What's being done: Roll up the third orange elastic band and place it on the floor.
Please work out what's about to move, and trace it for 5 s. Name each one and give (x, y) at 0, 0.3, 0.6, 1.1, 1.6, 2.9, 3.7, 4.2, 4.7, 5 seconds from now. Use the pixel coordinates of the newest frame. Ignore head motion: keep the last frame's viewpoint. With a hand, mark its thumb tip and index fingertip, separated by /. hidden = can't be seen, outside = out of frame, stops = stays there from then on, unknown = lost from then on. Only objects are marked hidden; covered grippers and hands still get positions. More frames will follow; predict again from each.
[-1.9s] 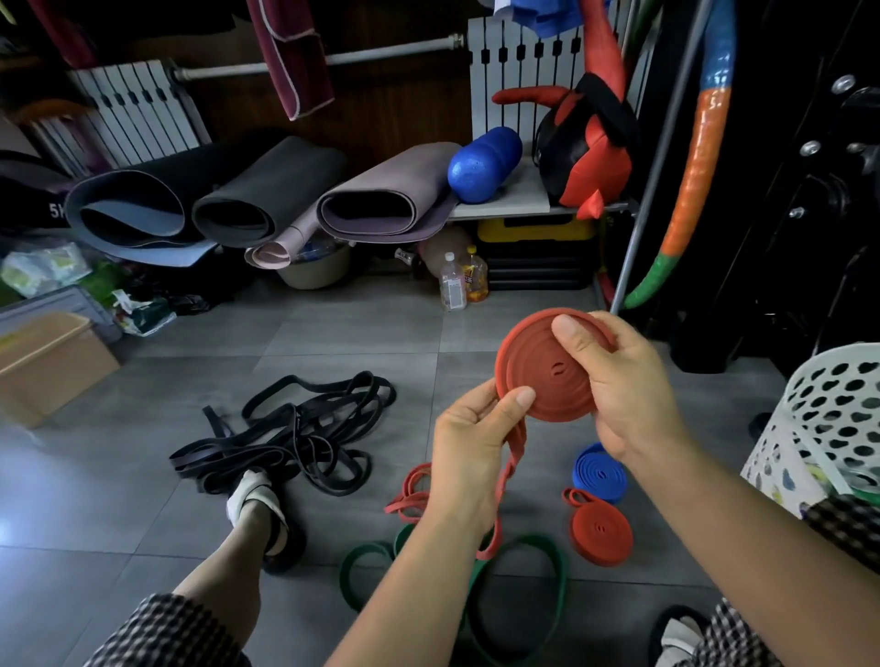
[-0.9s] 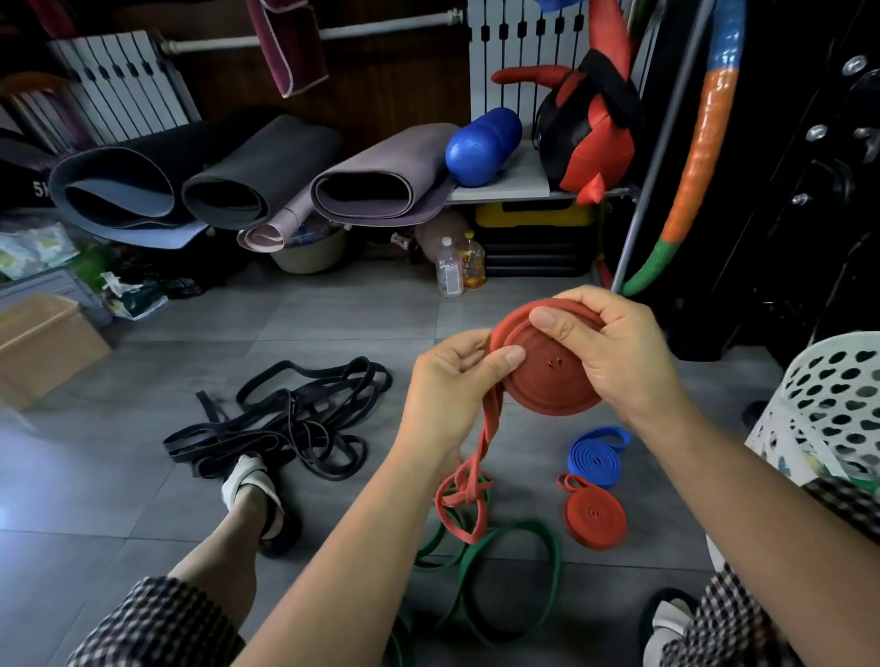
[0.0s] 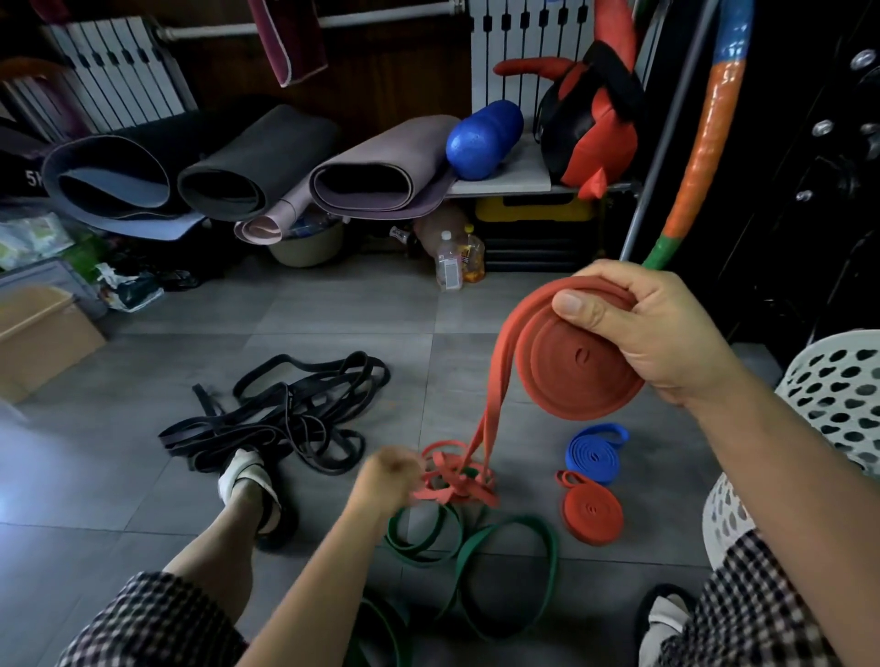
orange elastic band: (579, 352) (573, 352) (597, 361) (620, 352) (586, 337) (563, 346) (614, 341) (627, 400) (602, 443) (626, 395)
orange elastic band: (448, 474) (452, 472) (435, 460) (400, 431) (471, 463) (453, 465) (478, 487) (421, 468) (380, 408) (330, 437)
left hand: (415, 463)/(427, 467) (441, 477)/(446, 469) (434, 415)/(439, 422) (345, 346)/(357, 346) (435, 453)/(443, 455) (414, 453)/(391, 429) (462, 478)/(469, 466) (379, 382)/(393, 382) (266, 188)/(277, 176) (203, 329)/(200, 335)
right hand: (556, 299)/(551, 300) (554, 297)/(543, 308) (562, 305)/(563, 311) (591, 294)/(596, 304) (561, 280)/(559, 287) (537, 289)/(531, 292) (588, 281)/(581, 286) (568, 356)/(576, 363) (539, 401)/(562, 407) (576, 350)/(586, 360)

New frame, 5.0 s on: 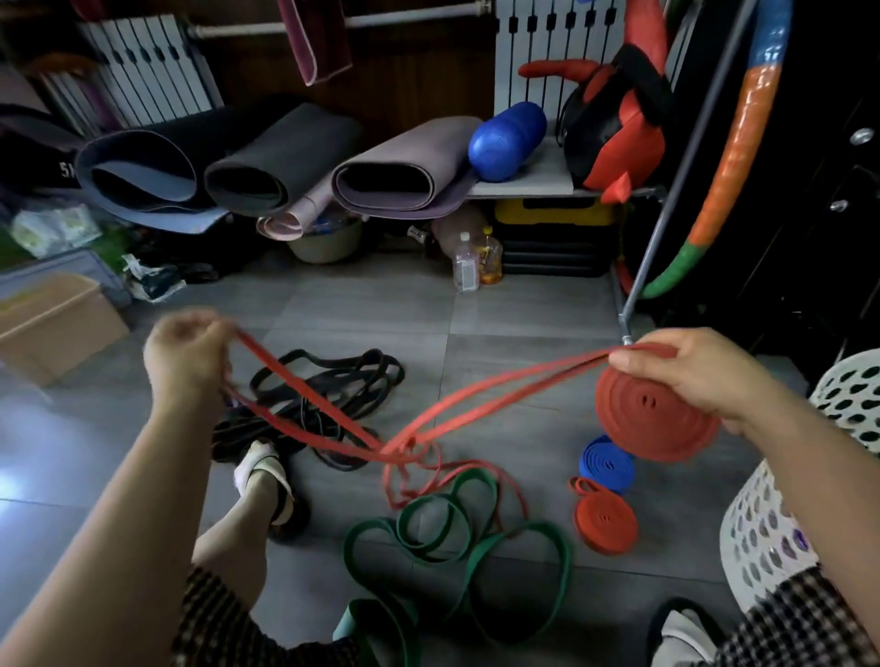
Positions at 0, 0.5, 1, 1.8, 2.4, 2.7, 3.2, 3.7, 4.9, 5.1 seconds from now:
orange elastic band: (653, 404) (614, 359) (591, 374) (625, 451) (630, 430) (622, 401) (597, 394) (607, 394) (701, 378) (701, 377)
orange elastic band: (351, 433) (403, 493) (467, 526) (450, 409) (398, 461) (403, 522) (415, 545) (452, 539) (468, 523) (444, 536)
left hand: (232, 321)/(230, 327) (302, 513)/(297, 507) (474, 481)/(466, 498) (424, 300)/(414, 282) (203, 290)/(197, 286) (260, 435)/(262, 432) (485, 509)/(504, 502) (540, 557)/(554, 568) (456, 495)/(457, 492) (465, 502)/(471, 496)
right hand: (602, 357)/(612, 367) (575, 308)/(576, 316) (578, 329)/(563, 325) (565, 411)/(596, 417) (569, 390)/(590, 394) (568, 365)/(577, 364) (551, 354)/(553, 359) (577, 359)/(565, 357) (699, 331)/(659, 319) (700, 331)/(660, 319)

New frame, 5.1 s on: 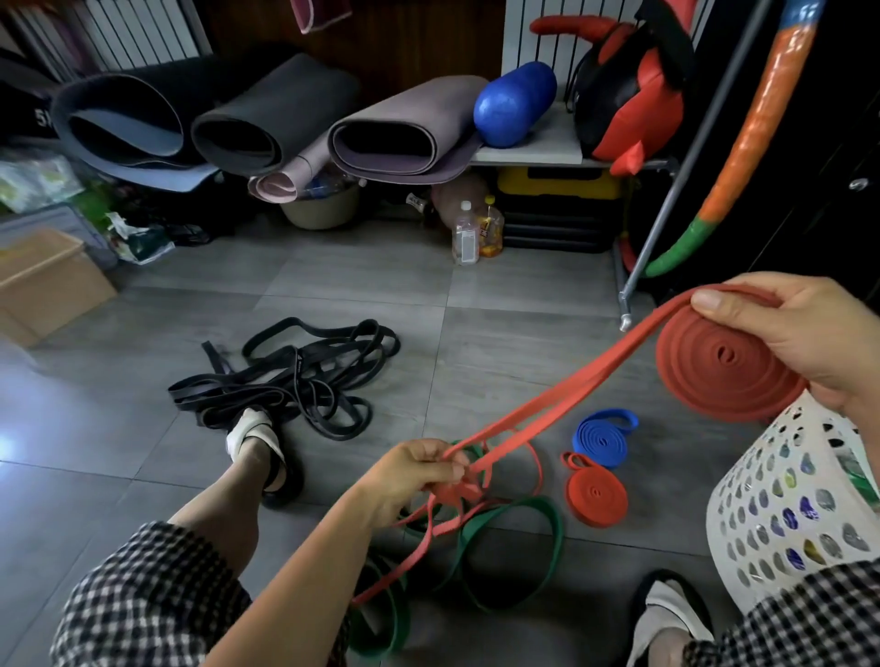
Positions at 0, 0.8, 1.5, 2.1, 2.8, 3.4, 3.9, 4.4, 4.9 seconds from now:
orange elastic band: (726, 355) (696, 379) (715, 340) (686, 304) (701, 313) (617, 434) (690, 390) (618, 431) (636, 407)
orange elastic band: (440, 509) (407, 456) (391, 472) (411, 525) (410, 525) (456, 381) (322, 418) (350, 402) (397, 315)
left hand: (462, 476)/(468, 470) (372, 372)/(387, 362) (311, 402)/(328, 405) (383, 544)/(366, 548) (500, 502)/(487, 477) (389, 277)/(385, 282) (225, 235)/(219, 234) (365, 245)/(375, 222) (334, 237)/(356, 219)
right hand: (734, 304)/(682, 293) (652, 326)/(661, 337) (692, 276)/(696, 274) (690, 223)/(664, 230) (692, 242)/(673, 248) (556, 393)/(588, 402) (642, 337)/(662, 345) (566, 387)/(588, 398) (591, 360)/(613, 371)

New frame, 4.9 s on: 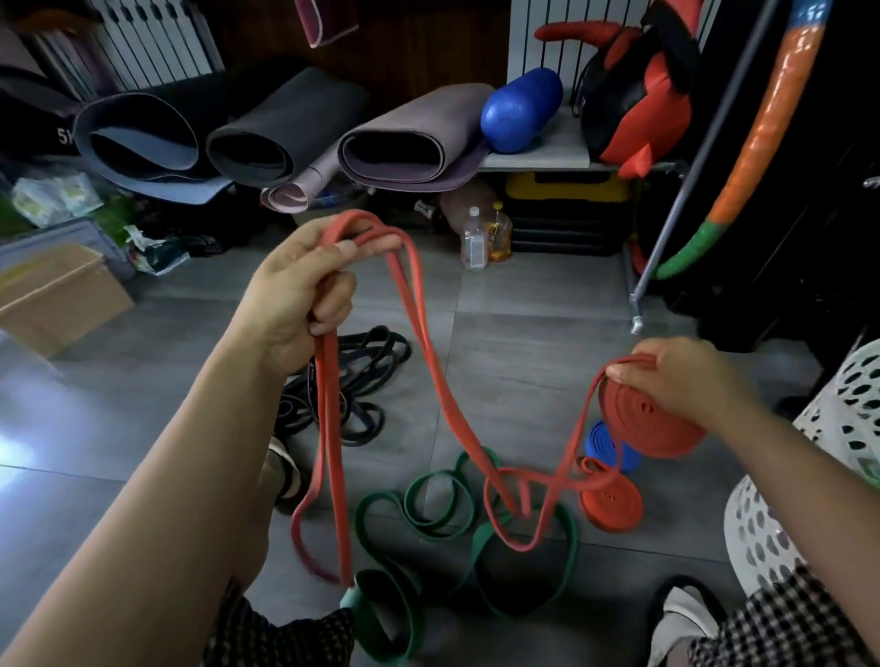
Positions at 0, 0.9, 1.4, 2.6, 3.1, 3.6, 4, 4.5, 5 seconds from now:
orange elastic band: (649, 410) (636, 424) (629, 412) (610, 401) (597, 450) (607, 424) (604, 416) (575, 427) (603, 451)
orange elastic band: (413, 323) (375, 374) (428, 469) stops
left hand: (349, 248)/(370, 230) (350, 193)/(352, 177) (580, 411)/(595, 364) (588, 421)/(605, 423) (561, 429)/(572, 421) (565, 418)/(584, 423) (568, 429)/(594, 430) (547, 423)/(558, 427) (562, 428)/(584, 433)
right hand: (603, 364)/(625, 374) (582, 380)/(600, 378) (579, 385)/(577, 374) (601, 332)/(605, 347) (586, 421)/(571, 398) (585, 376)/(587, 381) (597, 359)/(599, 369) (585, 385)/(575, 380) (582, 401)/(577, 399)

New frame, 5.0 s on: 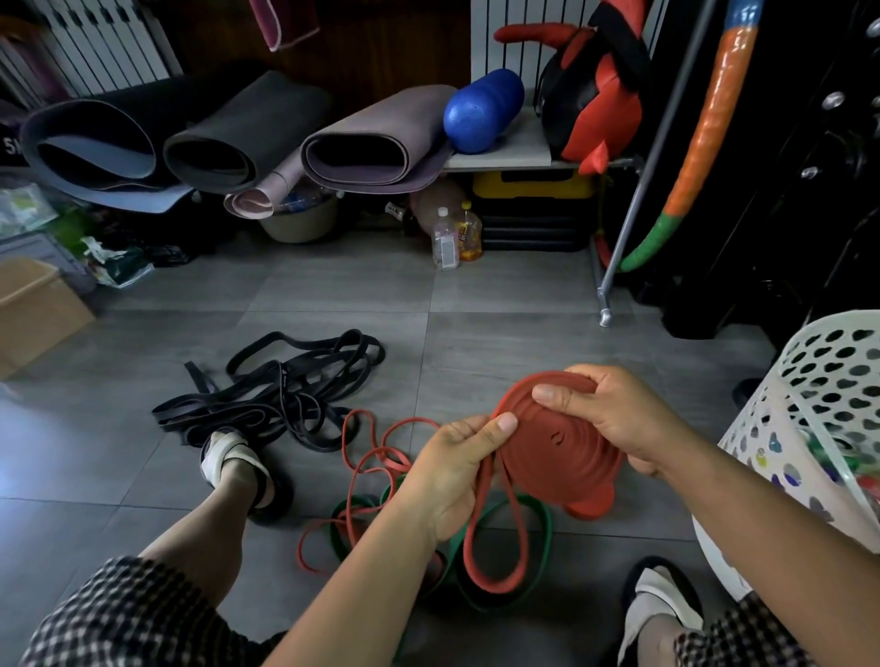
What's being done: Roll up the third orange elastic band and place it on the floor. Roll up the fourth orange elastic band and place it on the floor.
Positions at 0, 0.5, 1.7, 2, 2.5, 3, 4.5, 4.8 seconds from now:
orange elastic band: (555, 439) (550, 413) (569, 494) (588, 479) (587, 483) stops
left hand: (516, 419)/(539, 422) (523, 447)/(539, 456) (538, 487)/(536, 474) (559, 468)/(565, 455) (562, 470)/(564, 461) (557, 462)/(550, 441) (380, 467)/(384, 472) (376, 498)/(377, 466)
right hand: (533, 391)/(531, 389) (561, 359)/(564, 367) (586, 493)/(589, 496) (606, 492)/(604, 490) (605, 496)/(615, 492) (600, 496)/(611, 504) (430, 457)/(423, 453) (443, 482)/(433, 476)

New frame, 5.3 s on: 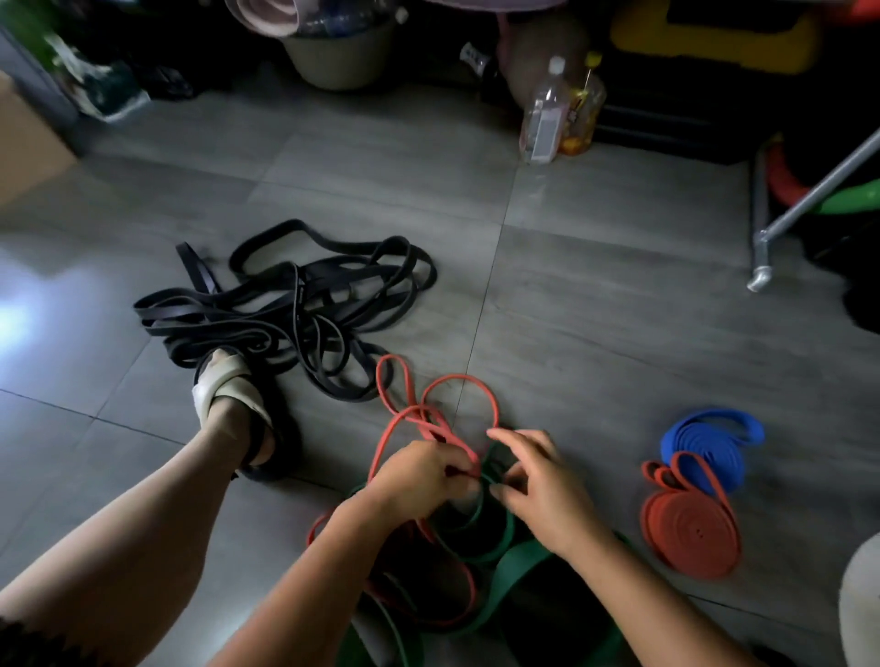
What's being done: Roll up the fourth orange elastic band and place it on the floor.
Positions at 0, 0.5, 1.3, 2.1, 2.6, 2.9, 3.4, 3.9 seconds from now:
orange elastic band: (419, 424) (495, 590) outside hidden outside hidden outside hidden
left hand: (477, 483)/(476, 480) (573, 592)/(597, 600) unknown
right hand: (489, 485)/(482, 433) (642, 641)/(654, 602) unknown

